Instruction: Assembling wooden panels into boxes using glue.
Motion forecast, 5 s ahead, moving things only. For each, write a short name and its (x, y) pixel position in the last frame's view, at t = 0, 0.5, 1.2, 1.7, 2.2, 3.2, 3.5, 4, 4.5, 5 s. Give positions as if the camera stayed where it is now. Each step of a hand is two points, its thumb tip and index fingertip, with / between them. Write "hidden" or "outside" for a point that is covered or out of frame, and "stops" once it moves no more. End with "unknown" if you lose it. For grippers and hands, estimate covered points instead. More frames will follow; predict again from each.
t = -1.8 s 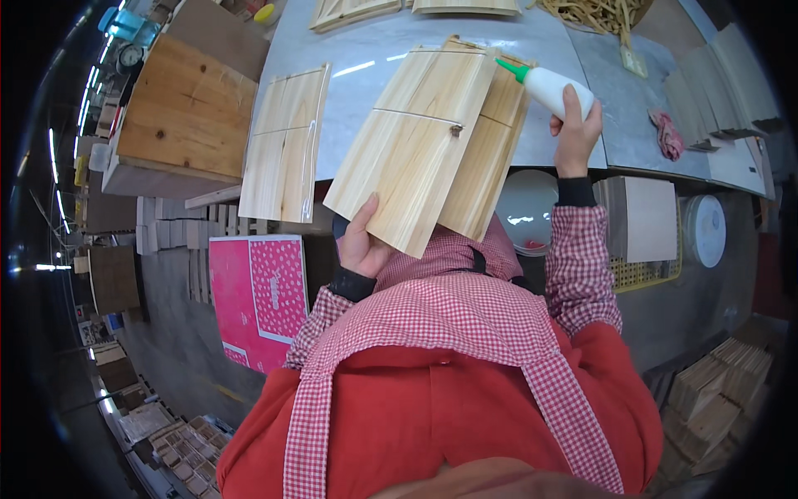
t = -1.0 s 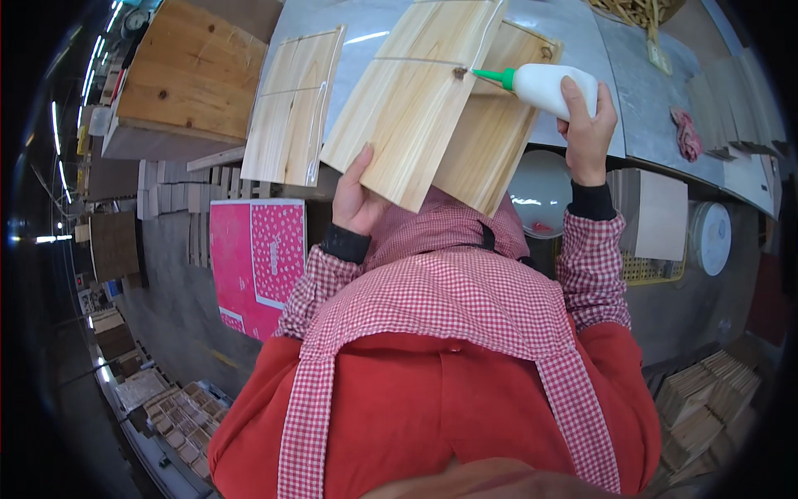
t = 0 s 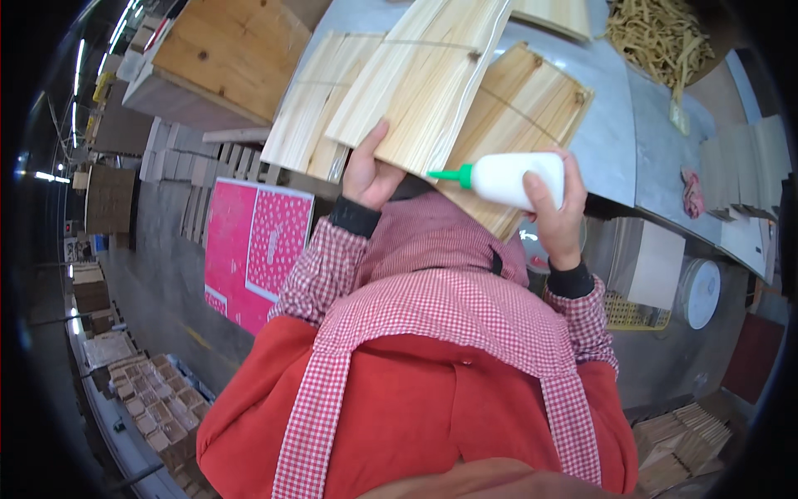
white glue bottle with green nozzle: (514, 178) (604, 63) (609, 117) (625, 146) (571, 67) (599, 155) (623, 171) (634, 119) (615, 168) (587, 221)
pale grooved wooden panel with one dark knot: (421, 77) (437, 90) (429, 38) outside outside stops
darker striped grooved wooden panel: (517, 125) (517, 125) (517, 125) (517, 125) (517, 125) (502, 136) (508, 133) (516, 127) (510, 127) (496, 140)
left hand: (380, 121)/(399, 112) (372, 154)/(392, 144) (371, 102)/(390, 95) outside (379, 91)/(395, 92) (459, 180)/(472, 178) (456, 177)/(468, 172) (448, 176)/(461, 170) (451, 162)/(464, 157) (454, 152)/(467, 146)
right hand: (537, 167)/(545, 151) (618, 63)/(622, 71) (632, 127)/(625, 121) (648, 158)/(641, 151) (579, 63)/(592, 64) (604, 153)/(620, 144) (634, 166)/(634, 168) (646, 117)/(646, 128) (630, 166)/(628, 167) (600, 221)/(605, 210)

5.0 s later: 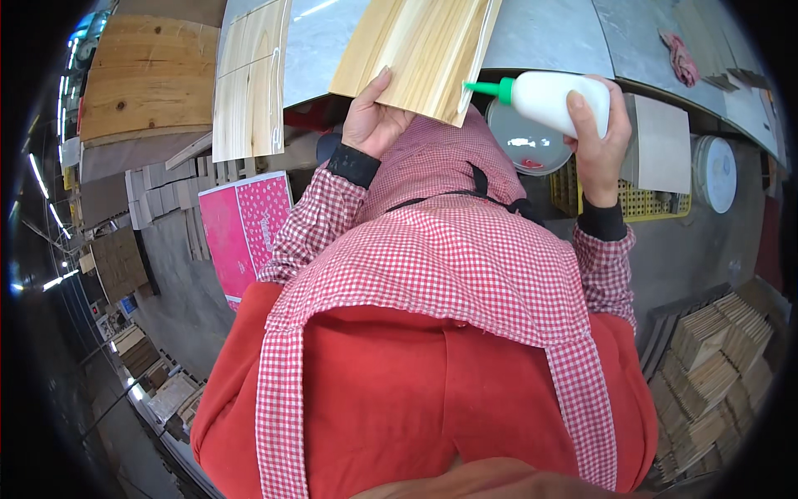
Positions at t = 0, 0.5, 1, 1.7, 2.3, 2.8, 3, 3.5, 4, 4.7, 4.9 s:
white glue bottle with green nozzle: (556, 101) (597, 80) (641, 12) (653, 6) stops
darker striped grooved wooden panel: (418, 44) (422, 16) (347, 4) (255, 1) (224, 21) (229, 32) (245, 43) outside outside outside outside
grooved wooden panel with several small knots: outside outside outside outside hidden outside (462, 13) (460, 13) (473, 14) (472, 21) (472, 21)
left hand: (385, 74)/(402, 64) (382, 78)/(399, 65) (315, 96)/(334, 77) (254, 105)/(271, 79) (227, 120)/(242, 87) (229, 117)/(237, 84) (259, 112)/(252, 86) (342, 58)/(326, 43) (382, 64)/(373, 49) (368, 72)/(353, 55) (375, 68)/(359, 49)
right hand: (570, 95)/(576, 84) (619, 81)/(623, 71) (651, 17)/(664, 25) outside unknown

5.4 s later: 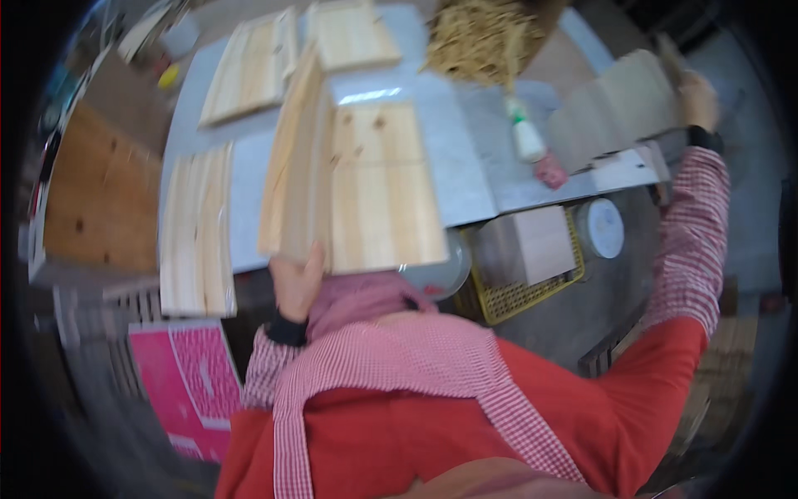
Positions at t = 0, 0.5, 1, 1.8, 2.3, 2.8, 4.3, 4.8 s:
thin grey-beige board: (673, 65) (380, 102) (371, 77) (374, 77) (367, 79) (376, 81) stops
thin pinkish-brown board: (545, 243) hidden hidden hidden hidden hidden (544, 245) (561, 250)
left hand: (315, 246)/(305, 233) (320, 244)/(309, 231) (316, 249)/(309, 239) (317, 256)/(308, 245) (320, 260)/(309, 247) (329, 267)/(318, 253) (314, 240)/(297, 225) (315, 239)/(299, 222)
right hand: (685, 75)/(685, 73) (402, 85)/(403, 71) (394, 67)/(397, 56) (393, 66)/(395, 53) (379, 69)/(382, 53) (382, 70)/(384, 53) (551, 266)/(568, 271) (580, 267)/(580, 270)

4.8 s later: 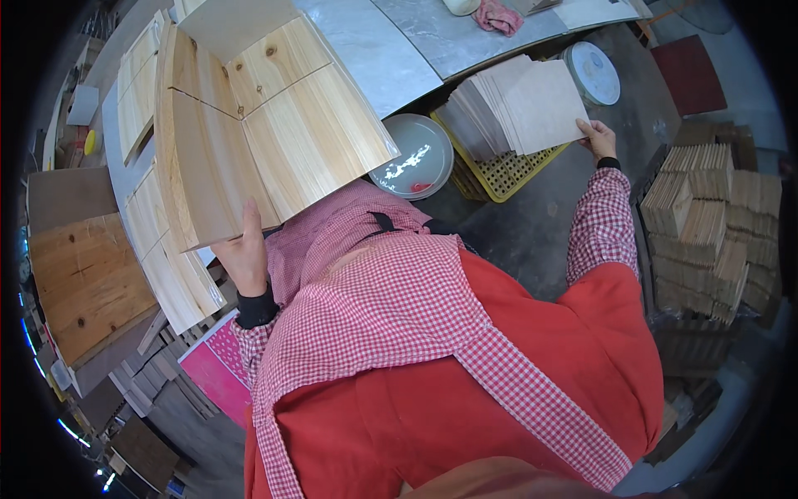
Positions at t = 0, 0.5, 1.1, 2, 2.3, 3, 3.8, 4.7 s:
pale grooved wooden panel with one dark knot: (137, 87) (137, 87) (137, 87) (137, 87) (137, 87) (137, 87) (137, 87) (88, 91)
darker striped grooved wooden panel: (206, 147) (197, 160) (196, 163) (195, 172) (197, 159) (196, 158) (195, 160) (199, 151)
thin pinkish-brown board: (545, 105) (524, 38) (281, 49) (271, 66) (269, 69) (267, 67) (265, 72) (264, 73)
left hand: (249, 202)/(229, 194) (260, 202)/(240, 190) (262, 201)/(249, 194) (264, 211)/(247, 202) (268, 208)/(252, 196) (268, 213)/(255, 201) (267, 216)/(254, 202) (85, 127)/(94, 105)
right hand: (577, 120)/(580, 124) (601, 48)/(597, 43) (322, 17)/(329, 3) (307, 17)/(310, 3) (269, 49)/(268, 26) (263, 48)/(262, 27) (246, 63)/(249, 41) (237, 70)/(222, 36)

